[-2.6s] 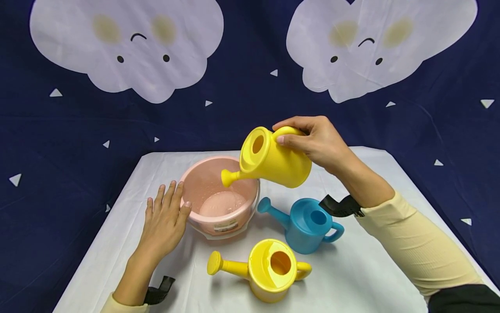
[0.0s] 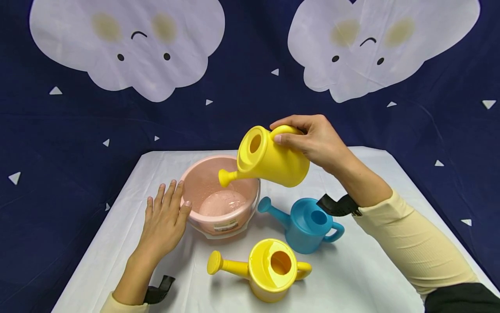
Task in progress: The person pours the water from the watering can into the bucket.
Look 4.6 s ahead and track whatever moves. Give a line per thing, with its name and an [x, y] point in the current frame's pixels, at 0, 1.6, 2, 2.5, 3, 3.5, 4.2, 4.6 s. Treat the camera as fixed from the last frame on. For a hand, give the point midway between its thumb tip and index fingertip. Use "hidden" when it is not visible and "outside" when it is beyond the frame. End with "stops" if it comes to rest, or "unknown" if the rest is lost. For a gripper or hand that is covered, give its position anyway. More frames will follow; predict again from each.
right hand: [273, 133] [273, 131] [272, 131] [270, 132] [268, 134] [266, 137] [265, 138] unknown

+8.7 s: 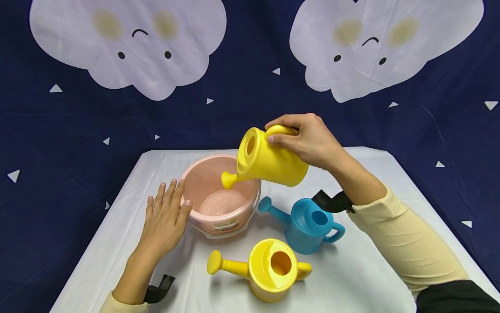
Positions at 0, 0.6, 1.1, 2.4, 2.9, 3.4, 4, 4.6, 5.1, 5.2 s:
yellow watering can: [272, 158] [275, 157] [281, 155] [293, 150] [300, 148] [304, 149] [309, 152] [311, 157] [309, 162] [309, 162]
right hand: [268, 135] [276, 133] [288, 131] [310, 128] [320, 129] [325, 130] [330, 135] [331, 142] [329, 147] [328, 148]

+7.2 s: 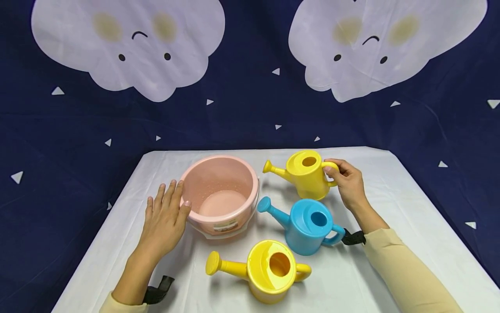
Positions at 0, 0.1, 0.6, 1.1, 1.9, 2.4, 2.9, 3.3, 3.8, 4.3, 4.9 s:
yellow watering can: [308, 175] [308, 175] [306, 177] [304, 178] [303, 181] stops
right hand: [326, 164] [326, 164] [324, 166] [323, 168] [322, 172] [323, 173] [322, 174] [323, 176] [323, 178] stops

